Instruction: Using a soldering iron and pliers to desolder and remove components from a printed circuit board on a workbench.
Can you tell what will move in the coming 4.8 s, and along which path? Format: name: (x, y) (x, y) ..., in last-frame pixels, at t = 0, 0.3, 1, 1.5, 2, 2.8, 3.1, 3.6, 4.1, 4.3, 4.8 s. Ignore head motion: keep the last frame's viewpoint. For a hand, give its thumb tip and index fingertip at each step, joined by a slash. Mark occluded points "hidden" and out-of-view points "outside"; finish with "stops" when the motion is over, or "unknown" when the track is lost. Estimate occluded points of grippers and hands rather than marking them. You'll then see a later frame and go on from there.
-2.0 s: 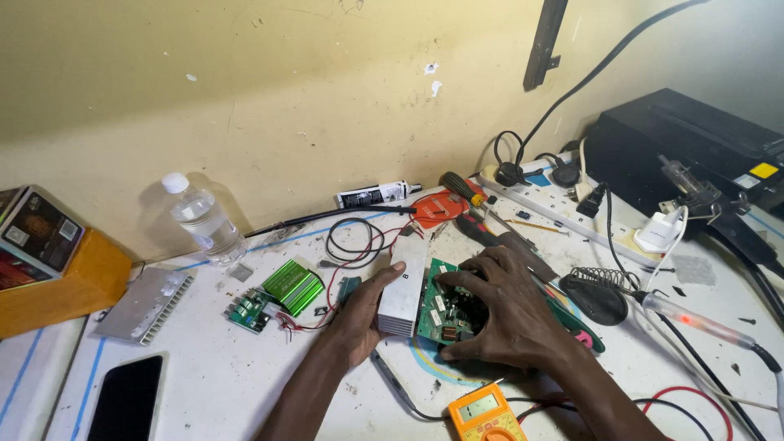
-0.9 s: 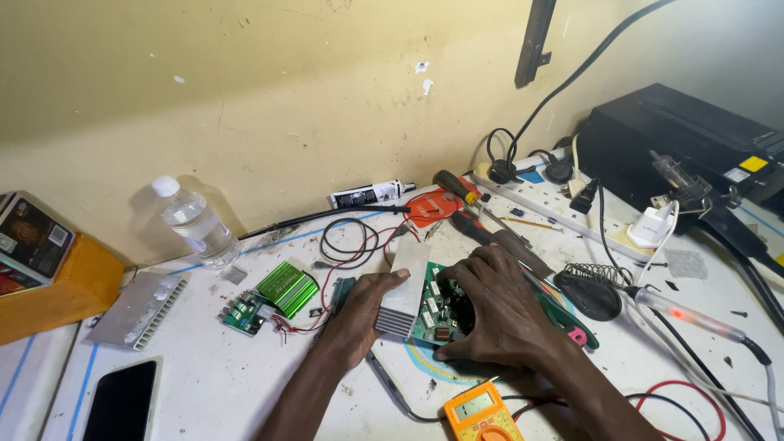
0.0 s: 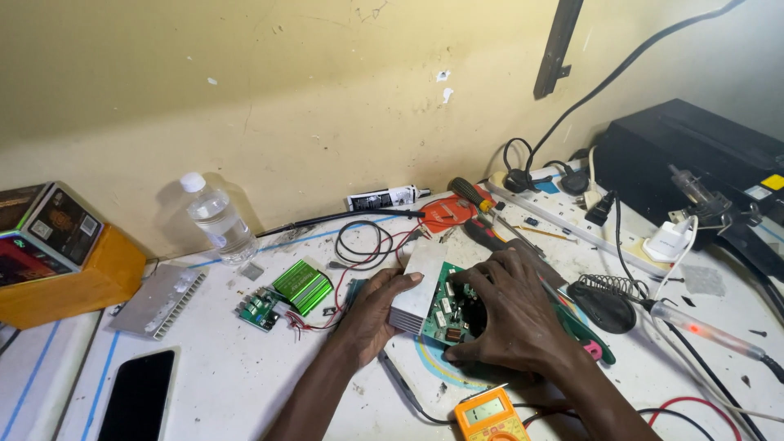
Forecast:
silver aluminium heatsink with transistors: (419, 285) (417, 285) (416, 281) (414, 281) (402, 268) (420, 281) (408, 273) (414, 274) (445, 289) (449, 286) (456, 283)
large green circuit board with capacitors: (468, 310) (469, 311) (468, 310) (469, 310) (472, 309) (486, 312) stops
green-handled needle-nose pliers: (568, 312) (568, 312) (568, 312) (568, 312) (568, 312) (568, 312) (554, 292) (566, 298) (555, 336) (530, 345) (520, 351)
left hand: (420, 275)/(421, 257) (418, 276)/(415, 251) (419, 279)/(413, 251) (409, 274)/(416, 257) (389, 271)/(401, 263) (440, 313)/(421, 260) (411, 280)/(420, 248) (422, 300)/(408, 251) (443, 314)/(428, 246) (440, 312)/(427, 235) (449, 324)/(444, 231)
right hand: (445, 357)/(454, 280) (445, 358)/(453, 278) (439, 356)/(456, 274) (438, 351)/(460, 275) (440, 349)/(460, 278) (445, 295)/(445, 297) (530, 300)/(554, 310) (544, 300)/(580, 331) (532, 351)/(529, 353) (527, 364)/(520, 361) (518, 369)/(506, 371)

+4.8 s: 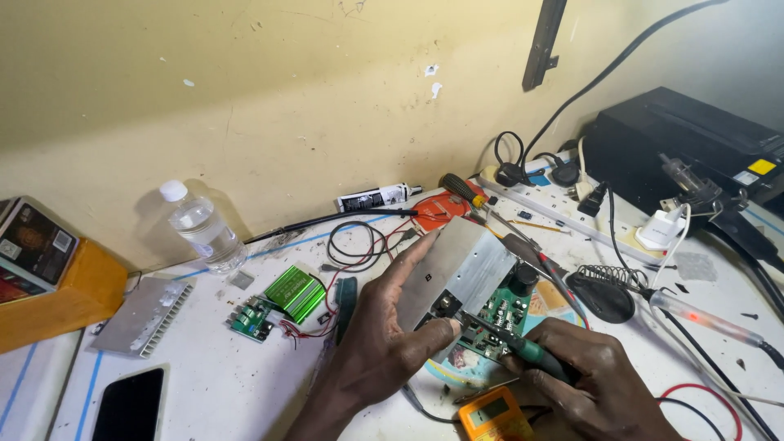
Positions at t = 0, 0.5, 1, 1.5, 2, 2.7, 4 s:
left hand: (452, 325)/(441, 228) (454, 322)/(438, 227) (453, 321)/(441, 232) (450, 319)/(435, 228) (452, 325)/(442, 230) (443, 320)/(430, 229) (437, 312)/(425, 226)
right hand: (522, 365)/(509, 367) (526, 363)/(544, 374) (525, 363)/(541, 376) (523, 372)/(522, 375) (523, 371)/(528, 377) (512, 371)/(520, 379) (517, 372)/(506, 369)

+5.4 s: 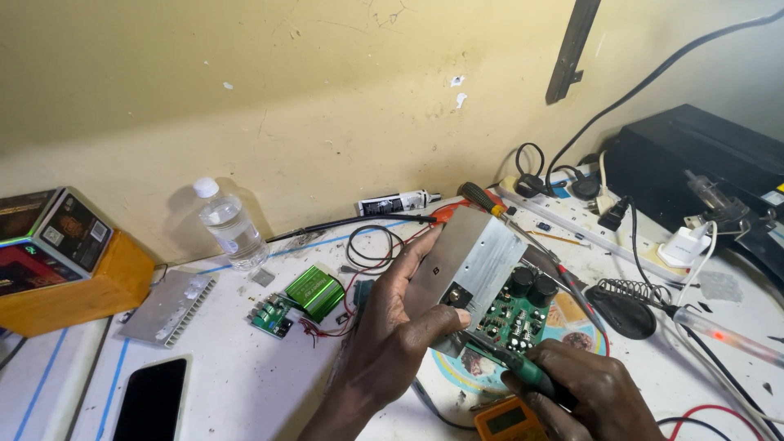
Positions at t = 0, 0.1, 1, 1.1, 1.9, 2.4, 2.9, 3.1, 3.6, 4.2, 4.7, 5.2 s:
green-handled needle-nose pliers: (518, 364) (517, 365) (520, 366) (521, 366) (524, 366) (521, 369) (520, 372) (522, 372) (523, 373) (524, 375) (527, 373) (527, 380)
left hand: (462, 315)/(446, 225) (463, 316)/(445, 225) (462, 314)/(442, 224) (463, 314)/(439, 224) (469, 313)/(445, 233) (470, 311)/(453, 228) (468, 312)/(444, 229) (467, 311)/(443, 228) (469, 313)/(453, 233) (468, 309)/(460, 235) (470, 313)/(446, 234) (470, 312)/(461, 244)
right hand: (515, 384)/(520, 381) (514, 383)/(519, 382) (516, 385)/(517, 381) (515, 385)/(519, 381) (516, 382)/(527, 390) (510, 387)/(517, 391) (509, 390)/(523, 396) (506, 385)/(528, 397) (508, 388)/(530, 400) (513, 391)/(521, 394) (519, 390)/(542, 404) (516, 397)/(542, 408)

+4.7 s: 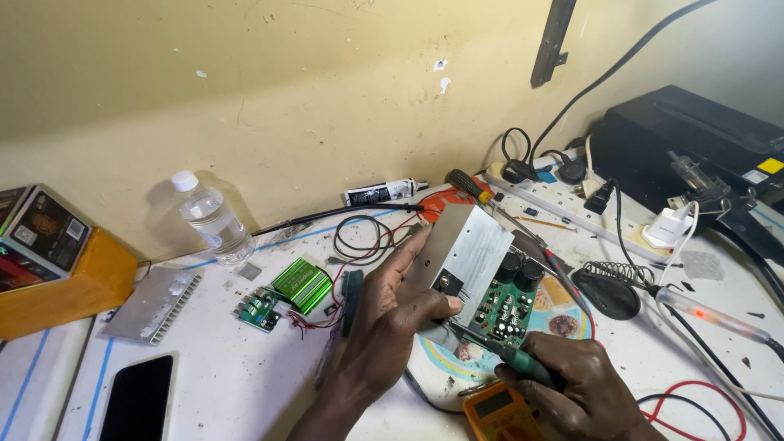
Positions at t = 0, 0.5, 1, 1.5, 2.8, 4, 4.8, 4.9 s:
green-handled needle-nose pliers: (514, 358) (514, 365) (509, 362) (514, 361) (520, 355) (522, 339) stops
left hand: (453, 300)/(430, 222) (453, 299)/(445, 231) (455, 302)/(435, 220) (455, 296)/(434, 222) (451, 292)/(444, 223) (448, 285)/(450, 228) (451, 286)/(452, 233) (452, 287)/(454, 235)
right hand: (506, 374)/(529, 387) (504, 381)/(529, 391) (499, 380)/(512, 383) (498, 374)/(533, 388) (511, 370)/(512, 376) (546, 354)/(548, 350) stops

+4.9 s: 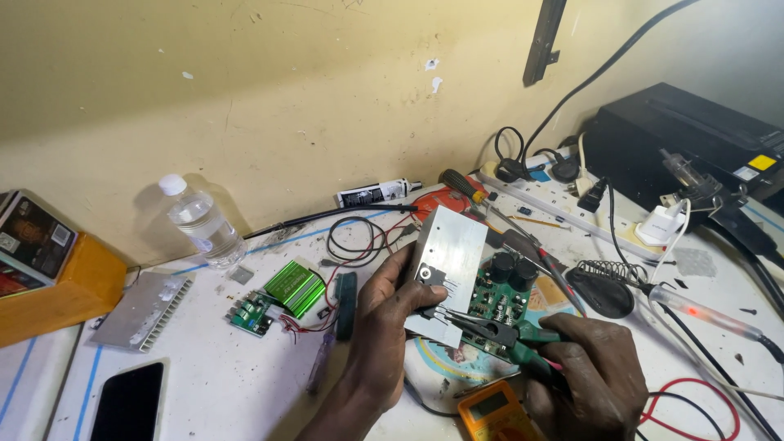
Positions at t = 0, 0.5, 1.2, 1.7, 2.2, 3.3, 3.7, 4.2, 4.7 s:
left hand: (441, 289)/(444, 236) (443, 291)/(446, 236) (445, 290)/(440, 233) (435, 285)/(436, 234) (437, 286)/(435, 232) (443, 291)/(426, 233) (444, 296)/(429, 229) (444, 297)/(425, 230) (446, 300)/(432, 233)
right hand: (537, 351)/(537, 346) (533, 350)/(533, 347) (531, 335)/(541, 353) (532, 338)/(535, 334) (533, 348)/(538, 333) (539, 351)/(541, 339) (502, 362)/(517, 378) (505, 357)/(505, 372) (509, 361)/(511, 373)

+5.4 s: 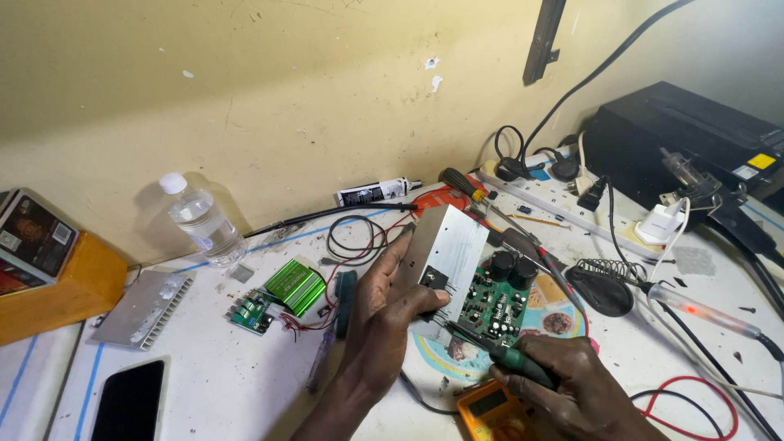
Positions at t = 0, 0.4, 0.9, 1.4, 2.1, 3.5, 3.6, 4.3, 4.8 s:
silver aluminium heatsink with transistors: (440, 273) (442, 272) (446, 271) (437, 269) (446, 278) (454, 282) (455, 282) (458, 287) (459, 289)
green-handled needle-nose pliers: (505, 355) (502, 355) (504, 354) (511, 353) (521, 331) (520, 332) (521, 331) (526, 331) (527, 330)
left hand: (441, 294)/(430, 225) (443, 295)/(423, 223) (447, 293)/(419, 227) (435, 292)/(429, 223) (442, 298)/(443, 228) (449, 304)/(443, 231) (448, 303)/(444, 230) (450, 305)/(441, 241) (453, 304)/(450, 244)
right hand: (498, 375)/(517, 386) (492, 372)/(521, 383) (499, 372)/(513, 378) (500, 372)/(525, 385) (508, 352)/(539, 366) (507, 352)/(532, 369) (508, 351)/(530, 366) (521, 352)/(527, 367) (519, 350)/(531, 370)

